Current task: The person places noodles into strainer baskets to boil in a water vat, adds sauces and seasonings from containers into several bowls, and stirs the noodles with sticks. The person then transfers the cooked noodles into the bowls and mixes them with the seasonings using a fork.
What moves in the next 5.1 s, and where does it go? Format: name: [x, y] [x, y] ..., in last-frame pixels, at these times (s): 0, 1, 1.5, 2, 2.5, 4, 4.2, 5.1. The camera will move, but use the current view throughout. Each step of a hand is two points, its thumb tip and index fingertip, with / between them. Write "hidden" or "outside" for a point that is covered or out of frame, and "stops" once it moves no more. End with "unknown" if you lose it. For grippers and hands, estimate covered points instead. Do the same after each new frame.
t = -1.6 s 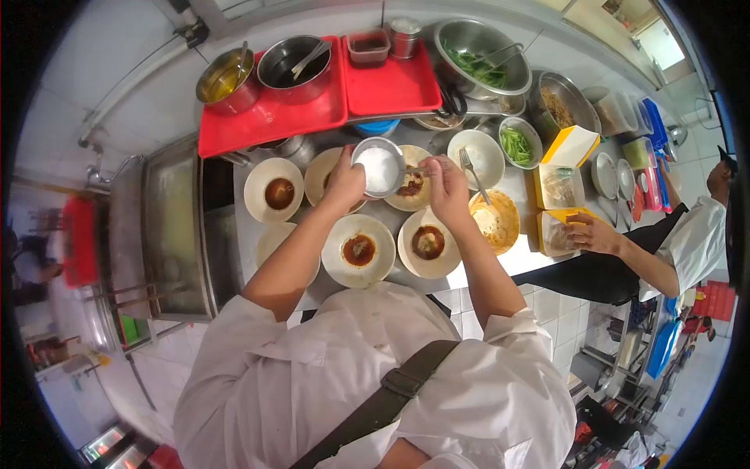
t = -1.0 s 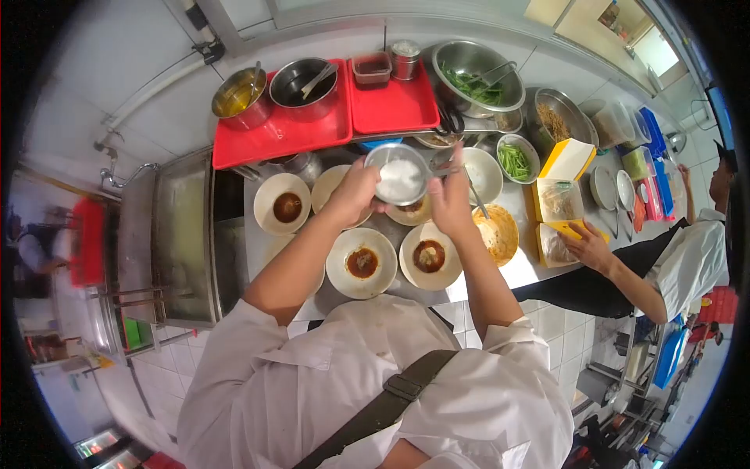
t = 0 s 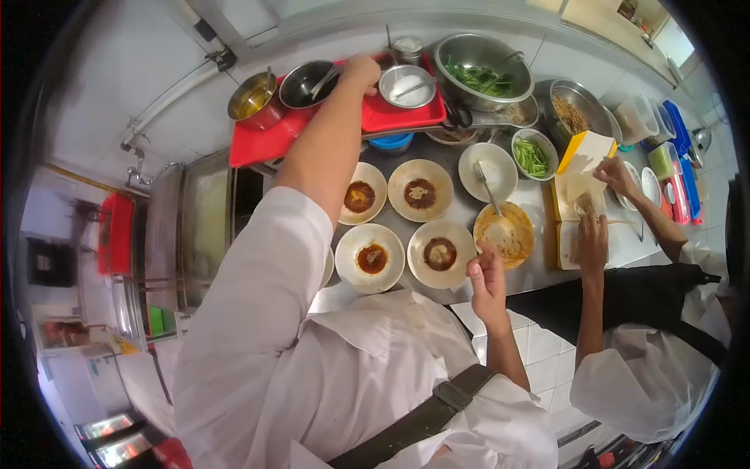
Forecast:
clear plastic tub of dark sauce: [381, 62] [325, 112] [311, 173] [315, 181] [339, 187] [371, 173] [368, 135] [378, 55]
thin metal sauce spoon: [388, 40] [349, 96] [347, 159] [343, 172] [359, 174] [387, 148] [384, 108] [388, 35]
left hand: [374, 67]/[373, 74] [312, 106]/[314, 114] [304, 172]/[305, 177] [309, 185]/[308, 189] [331, 189]/[330, 192] [355, 171]/[354, 178] [351, 135]/[352, 145] [360, 49]/[367, 51]
right hand: [474, 262]/[478, 240] [331, 105]/[389, 88] [328, 160]/[345, 130] [334, 175]/[337, 152] [359, 168]/[360, 162] [407, 162]/[407, 154] [454, 168]/[454, 157] [533, 298]/[523, 297]

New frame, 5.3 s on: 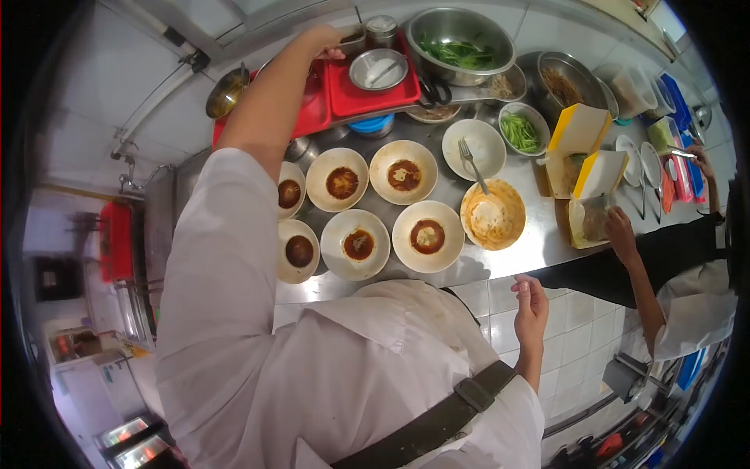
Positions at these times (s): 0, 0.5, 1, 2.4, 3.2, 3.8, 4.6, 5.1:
metal seasoning shaker: [380, 32] [380, 32] hidden [354, 248] [354, 166] [370, 165] [438, 157] [432, 164]
left hand: [331, 38]/[340, 39] [338, 49]/[328, 50] [246, 181]/[247, 197] [308, 244]/[319, 208] [204, 223]/[226, 212] [210, 210]/[231, 200] [222, 211]/[242, 198] [226, 217]/[246, 202]
right hand: [523, 279]/[516, 277] [482, 210]/[486, 201] [348, 35]/[361, 19] [333, 223]/[313, 229] [321, 174]/[349, 149] [353, 153]/[372, 149] [402, 158]/[442, 140] [437, 140]/[424, 142]

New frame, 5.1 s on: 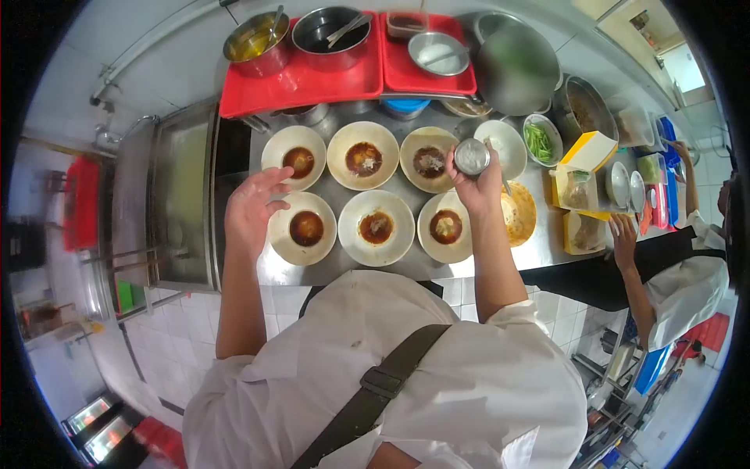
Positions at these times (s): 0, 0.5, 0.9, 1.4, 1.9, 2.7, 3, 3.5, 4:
metal seasoning shaker: [471, 158] [454, 9] [445, 18] [445, 18] [445, 18] [445, 18] hidden hidden hidden
left hand: [250, 182]/[276, 167] [203, 228]/[220, 210] [202, 256]/[217, 233] [360, 247]/[369, 262] [377, 271]/[380, 275] [344, 385]/[377, 370] [304, 418]/[323, 409] [346, 416]/[344, 426] [476, 419]/[473, 415]
right hand: [487, 138]/[471, 136] [454, 21]/[459, 2] outside [545, 92]/[539, 88] [551, 91]/[547, 96] [353, 387]/[343, 367] [435, 343]/[433, 335] [486, 395]/[490, 387] [473, 409]/[476, 395]

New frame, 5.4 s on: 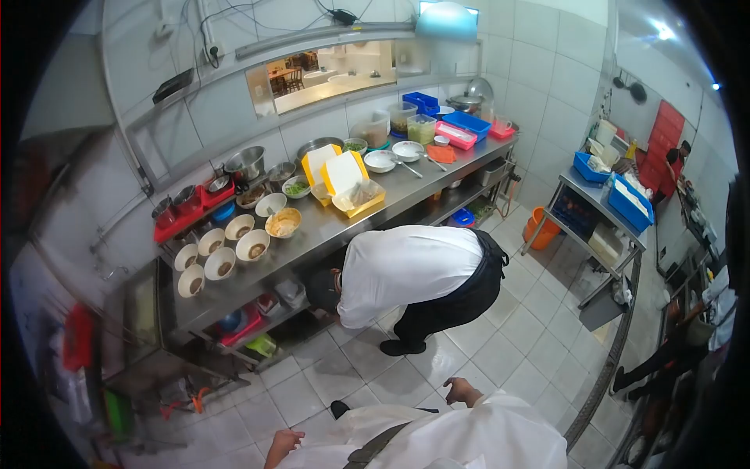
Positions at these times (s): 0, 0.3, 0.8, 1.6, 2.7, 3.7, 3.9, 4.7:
left hand: [298, 435]/[302, 433] [297, 449]/[295, 450] [293, 452]/[295, 457] [275, 465]/[274, 462] outside [208, 449]/[213, 449] [197, 445]/[201, 443] [195, 398]/[200, 403]
right hand: [447, 399]/[445, 386] [440, 386]/[449, 382] [434, 384]/[437, 381] [425, 399]/[427, 391] [348, 389]/[348, 382] [200, 346]/[197, 341] [172, 333]/[166, 326] [156, 322]/[156, 320]

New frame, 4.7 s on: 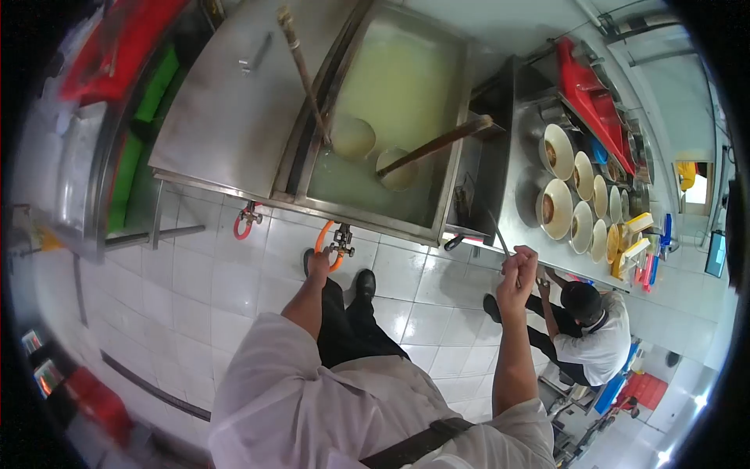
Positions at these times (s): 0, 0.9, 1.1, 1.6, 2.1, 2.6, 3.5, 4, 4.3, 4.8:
long stirring stick: [498, 233] [485, 247] [475, 241] [424, 186] [453, 179] [421, 129] [428, 149] [419, 153] [503, 203] [462, 210]
noodle strainer basket with wooden handle: [396, 169] [401, 176] [397, 182] [368, 177] [400, 149] [420, 168] [416, 174] [419, 179] [417, 176] [416, 167]
noodle strainer basket with wooden handle: [352, 137] [352, 137] [352, 137] [353, 133] [368, 112] [385, 127] stops
left hand: [327, 245]/[328, 253] [469, 132]/[452, 129] [438, 145]/[420, 178] [352, 80]/[344, 63] [393, 52]/[403, 51] [428, 106]/[408, 139] [397, 122]/[377, 160] [408, 126]/[386, 158] [389, 155]/[371, 188] [405, 85]/[402, 109]
right hand: [514, 254]/[515, 247] [502, 251]/[487, 252] [470, 220]/[463, 230] [421, 175]/[420, 182] [446, 167]/[447, 177] [414, 115]/[412, 121] [424, 138]/[424, 139] [418, 138]/[423, 143] [509, 190]/[500, 201] [455, 191]/[455, 197]

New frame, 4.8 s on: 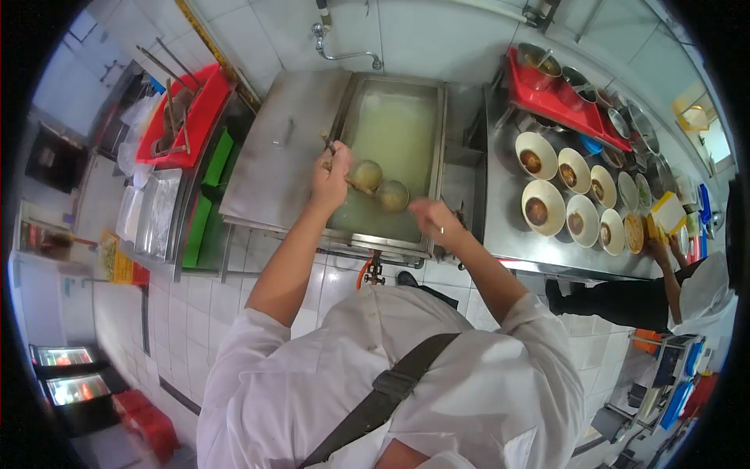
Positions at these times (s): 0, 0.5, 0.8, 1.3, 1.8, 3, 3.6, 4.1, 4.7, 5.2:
long stirring stick: [429, 220] [513, 228] [472, 234] [470, 223] [470, 223] hidden hidden hidden hidden hidden
left hand: [341, 145]/[346, 159] [357, 159]/[351, 155] [369, 159]/[353, 136] [333, 251]/[336, 238] [460, 331]/[463, 328] [587, 205]/[576, 171] [579, 204]/[580, 187] [574, 204]/[581, 186] stops
right hand: [413, 205]/[418, 211] [523, 218]/[509, 224] [476, 236]/[472, 237] [498, 268]/[501, 262] [452, 380]/[456, 377] [595, 319]/[612, 316] [638, 238]/[652, 233] [635, 238]/[650, 230] [616, 220]/[617, 203] [613, 219]/[617, 199]

